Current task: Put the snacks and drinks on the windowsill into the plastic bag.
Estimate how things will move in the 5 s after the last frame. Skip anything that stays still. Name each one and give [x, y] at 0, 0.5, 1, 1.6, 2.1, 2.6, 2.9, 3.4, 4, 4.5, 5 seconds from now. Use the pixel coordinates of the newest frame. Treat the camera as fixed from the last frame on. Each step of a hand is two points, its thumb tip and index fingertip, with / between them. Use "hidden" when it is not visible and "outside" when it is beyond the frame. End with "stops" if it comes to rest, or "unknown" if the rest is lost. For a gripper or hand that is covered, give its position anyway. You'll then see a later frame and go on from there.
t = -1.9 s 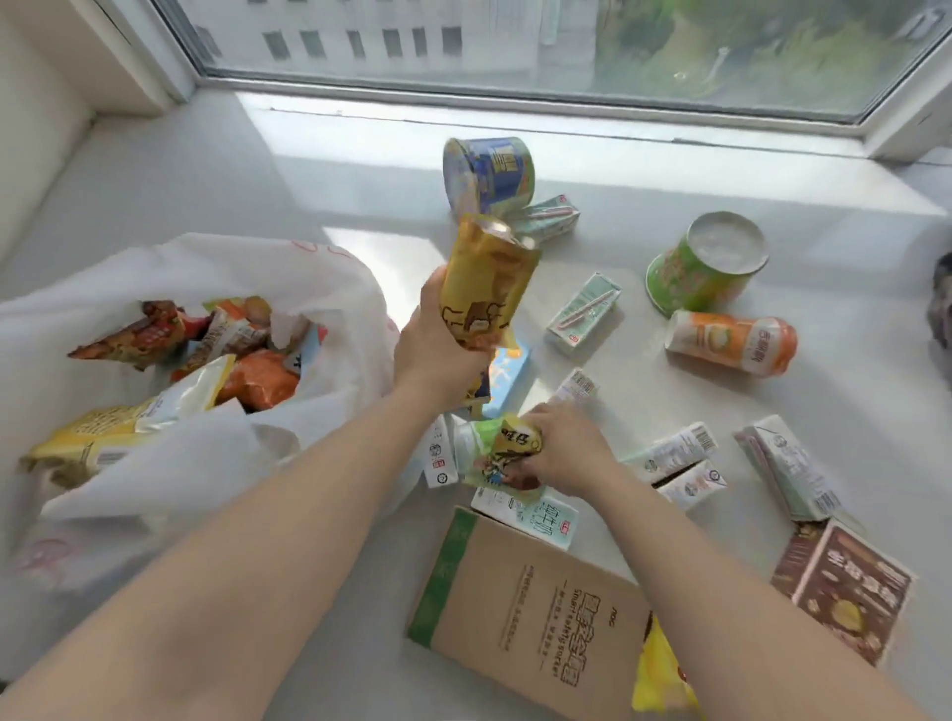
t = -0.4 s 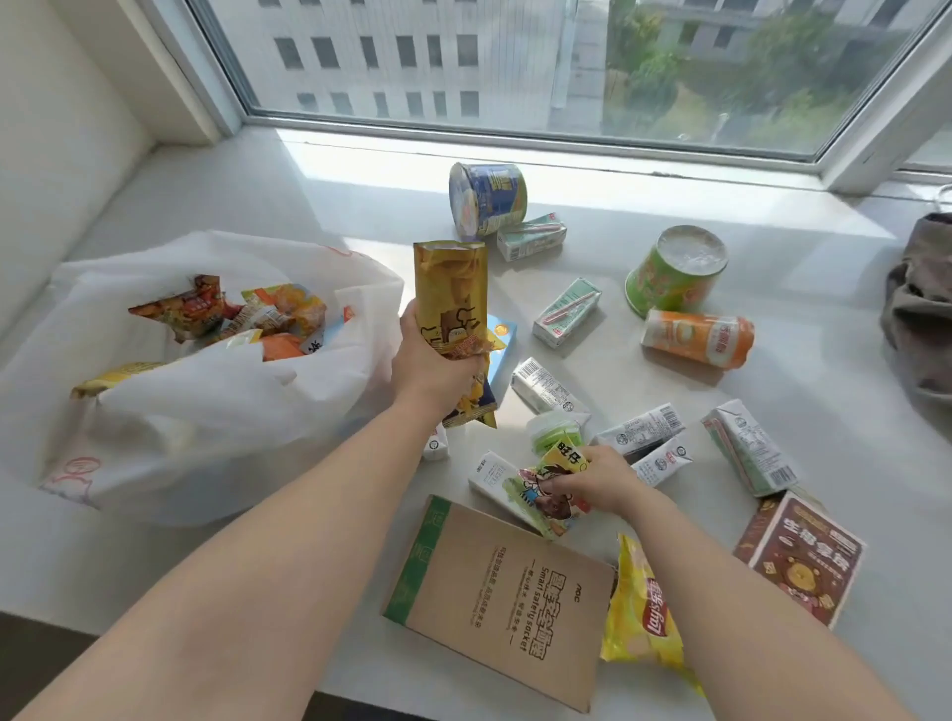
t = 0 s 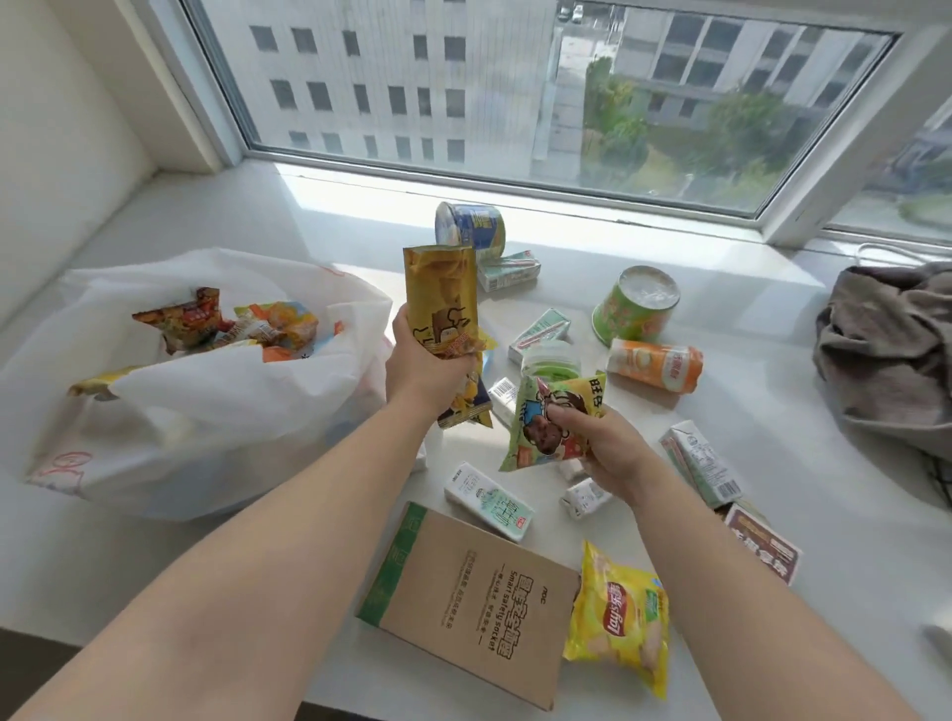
gold and yellow snack packets: [443, 315] [143, 185] [222, 360] [259, 337] [192, 351] stops
green cartoon snack packet with green cup: [550, 416] [350, 257] [286, 358] stops
green and white milk carton: [489, 501] [489, 501] [489, 501] [489, 501] [489, 501] [491, 504] [496, 509] [493, 480] [252, 238] [240, 371] [236, 369]
green and white milk carton: [588, 497] [588, 497] [588, 497] [588, 497] [588, 497] [588, 497] [600, 484] [586, 480] [353, 285] [299, 364] [306, 380]
left hand: [477, 348]/[417, 302] [165, 218]/[38, 159] [147, 380]/[179, 316] [236, 345]/[230, 292] [420, 355]/[441, 333] [459, 497]/[492, 466] [474, 506]/[502, 473] [493, 504]/[489, 461] [256, 277]/[220, 231] [219, 379]/[213, 345] [231, 322]/[247, 320]
right hand: [539, 416]/[532, 405] [312, 264]/[326, 244] [291, 369]/[278, 361] [275, 318]/[279, 341] [506, 429]/[492, 441] [611, 527]/[607, 496] [617, 504]/[600, 465] [585, 485]/[599, 481] [343, 260]/[361, 273] [275, 375]/[311, 374] [294, 398]/[339, 403]

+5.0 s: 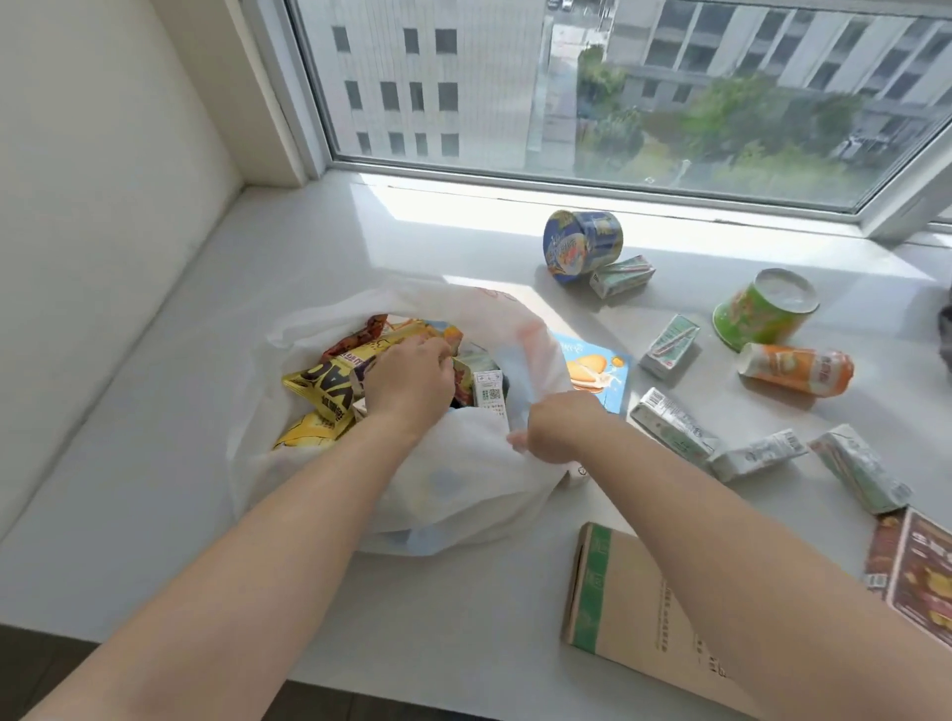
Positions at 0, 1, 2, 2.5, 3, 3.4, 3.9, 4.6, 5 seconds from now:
green and white milk carton: [759, 455] [759, 455] [774, 449] [754, 442] [755, 464] [681, 412] [395, 337] [388, 359] [388, 362]
green and white milk carton: [861, 470] [861, 470] [845, 453] [846, 447] [859, 477] [784, 407] [498, 320] [475, 361] [481, 366]
yellow Lay's chip bag: [876, 613] [852, 624] [859, 482] [836, 465] [842, 474] [758, 412] [459, 338] [432, 370] [435, 367]
left hand: [444, 349]/[446, 345] [755, 561]/[752, 551] [759, 464]/[754, 433] [745, 465]/[726, 439] [779, 483]/[761, 470] [707, 416]/[705, 408] [416, 332]/[386, 330] [403, 378]/[350, 333] [585, 350]/[588, 288]
right hand: [509, 424]/[539, 425] [807, 627]/[876, 612] [841, 495]/[850, 477] [822, 479]/[832, 467] [820, 480]/[820, 475] [750, 419]/[746, 408] [457, 339]/[463, 354] [451, 363]/[463, 348] [615, 355]/[597, 360]

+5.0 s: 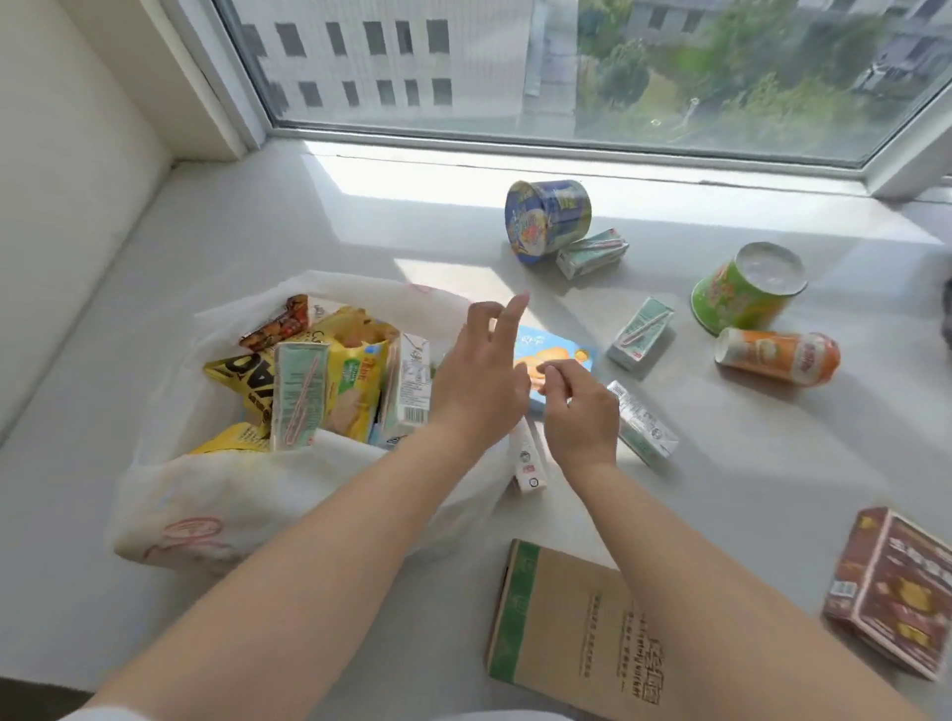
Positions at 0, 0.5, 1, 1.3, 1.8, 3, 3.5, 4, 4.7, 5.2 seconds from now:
green and white milk carton: [528, 458] [522, 466] [527, 465] [544, 474] [547, 526] [213, 428] [198, 403] [202, 438] [78, 452] [78, 452]
green and white milk carton: [641, 422] [626, 415] [624, 444] [627, 455] [630, 463] [312, 430] [320, 419] [339, 453] [357, 398] [364, 396]
white plastic bag: [312, 424] [312, 424] [312, 424] [312, 424] [312, 424] [312, 424] [312, 424] [312, 424] [312, 424] [350, 413]
left hand: [518, 366]/[520, 292] [564, 436]/[526, 395] [566, 435]/[529, 395] [548, 429]/[527, 404] [555, 492]/[568, 440] [265, 447]/[231, 387] [279, 416]/[249, 353] [241, 412]/[293, 378] [362, 418]/[361, 344] [370, 409]/[371, 343]
right hand: [555, 368]/[538, 371] [638, 445]/[641, 402] [642, 467]/[648, 446] [642, 476]/[649, 455] [633, 487]/[649, 475] [327, 453]/[342, 409] [330, 433]/[325, 374] [348, 446]/[329, 398] [374, 396]/[395, 371] [496, 439]/[491, 431]

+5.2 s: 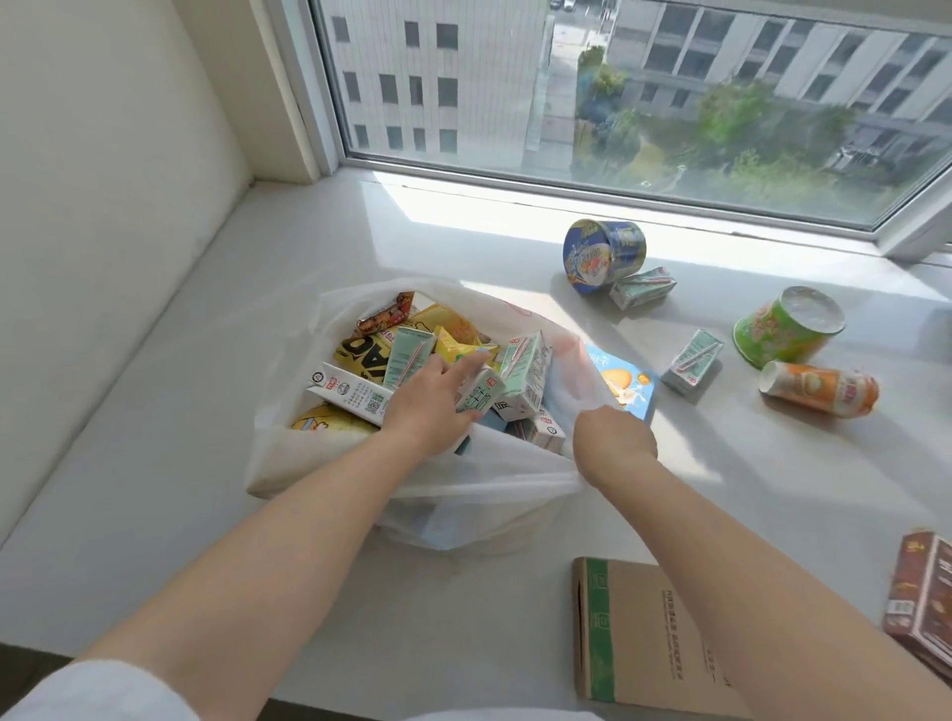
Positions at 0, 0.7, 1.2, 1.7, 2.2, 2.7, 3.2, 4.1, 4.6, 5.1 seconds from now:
green and white milk carton: [479, 392] [502, 403] stops
green and white milk carton: [693, 360] [693, 360] [693, 360] [693, 360] [693, 360] [693, 360] [693, 360] [698, 357] [711, 400] [742, 400]
light blue biscuit box: [622, 385] [622, 385] [622, 385] [622, 385] [622, 385] [622, 385] [622, 385] [619, 368] [637, 350] [710, 394]
white plastic bag: [431, 416] [445, 416] [432, 422] [454, 428] [469, 411] [491, 408] [445, 415] stops
left hand: [484, 404]/[488, 344] [583, 442]/[560, 410] [571, 466]/[558, 446] [283, 387]/[281, 399] [261, 344]/[280, 356] [323, 350]/[319, 341] [665, 357]/[660, 332] [654, 390]/[614, 359] [654, 360]/[597, 333] [714, 407]/[665, 391]
right hand: [601, 438]/[589, 433] [665, 388]/[660, 392] [571, 401]/[568, 361] [596, 411]/[608, 409] [650, 346]/[639, 358] [659, 344]/[657, 364] [707, 389]/[695, 421] [708, 373]/[684, 340] [703, 407]/[724, 395] [736, 385]/[717, 392]

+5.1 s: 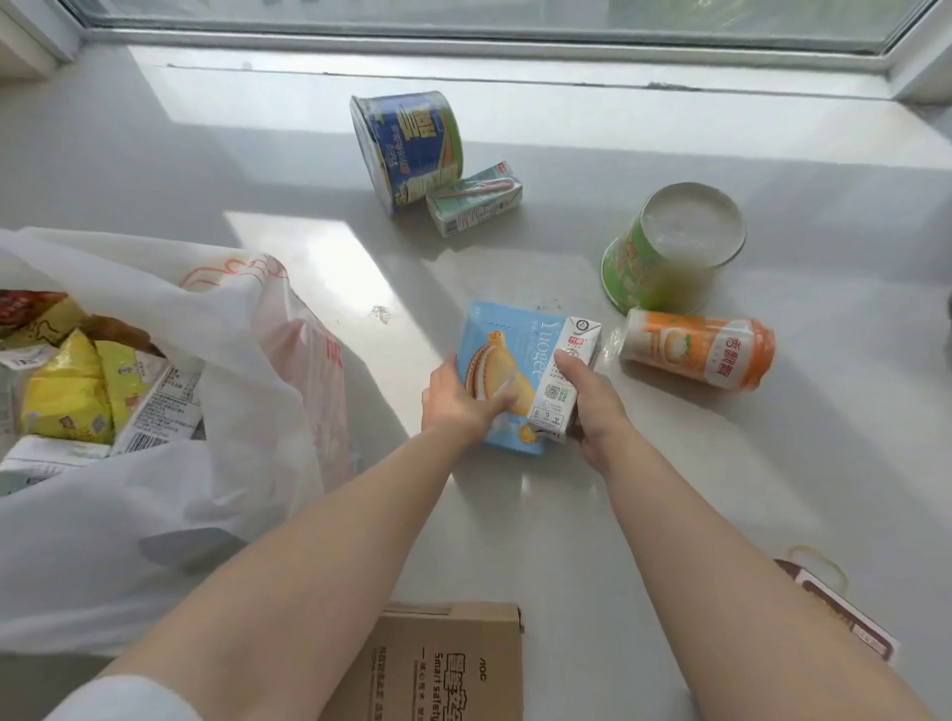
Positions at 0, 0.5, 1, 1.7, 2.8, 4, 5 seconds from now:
green and white milk carton: [565, 378] [616, 459] outside [71, 362] [103, 365] stops
light blue biscuit box: [509, 375] [534, 416] outside [10, 378] outside stops
cardboard box with green stripe: [431, 666] [431, 666] [431, 666] [431, 666] [431, 666] [447, 647] outside
dark brown coconut latte box: [840, 610] [840, 610] [840, 610] [840, 610] [840, 610] [778, 594] [619, 628]
left hand: [520, 390]/[475, 362] [523, 383]/[497, 394] outside [27, 431]/outside [274, 694]/[322, 651] [485, 708]/[437, 563] outside
right hand: [552, 358]/[540, 363] [595, 420]/[591, 419] outside [24, 368]/[107, 349] [419, 656]/[423, 607] [704, 675]/[810, 657] [636, 717]/outside

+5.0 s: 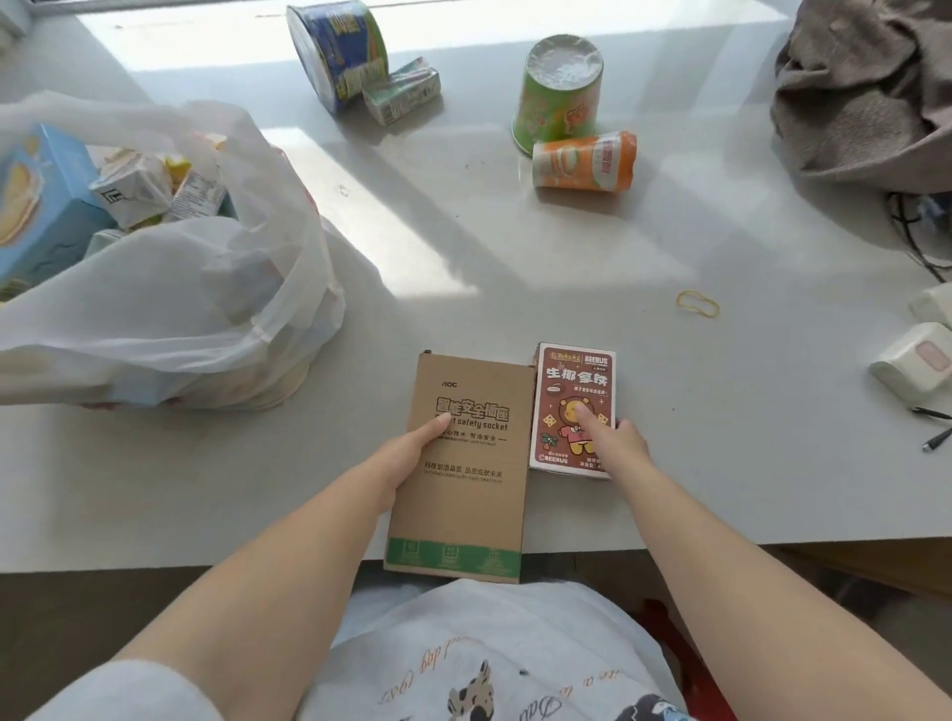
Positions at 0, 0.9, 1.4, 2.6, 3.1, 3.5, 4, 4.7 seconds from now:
cardboard box with green stripe: [463, 465] outside outside outside outside outside outside outside
dark brown coconut latte box: [574, 410] [299, 154] [335, 127] [327, 67] [314, 106] [288, 61] outside [108, 192]
white plastic bag: [156, 260] [156, 260] [156, 260] [156, 260] [156, 260] [156, 260] [147, 270] [25, 261]
left hand: [458, 419]/[460, 444] outside outside [60, 100]/[61, 53] [114, 139]/[112, 93] outside outside outside
right hand: [574, 403]/[591, 428] [209, 151]/[243, 165] [216, 93]/[261, 130] [209, 3]/[183, 28] [201, 51]/[184, 77] [118, 16]/[185, 49] outside [31, 171]/[47, 167]

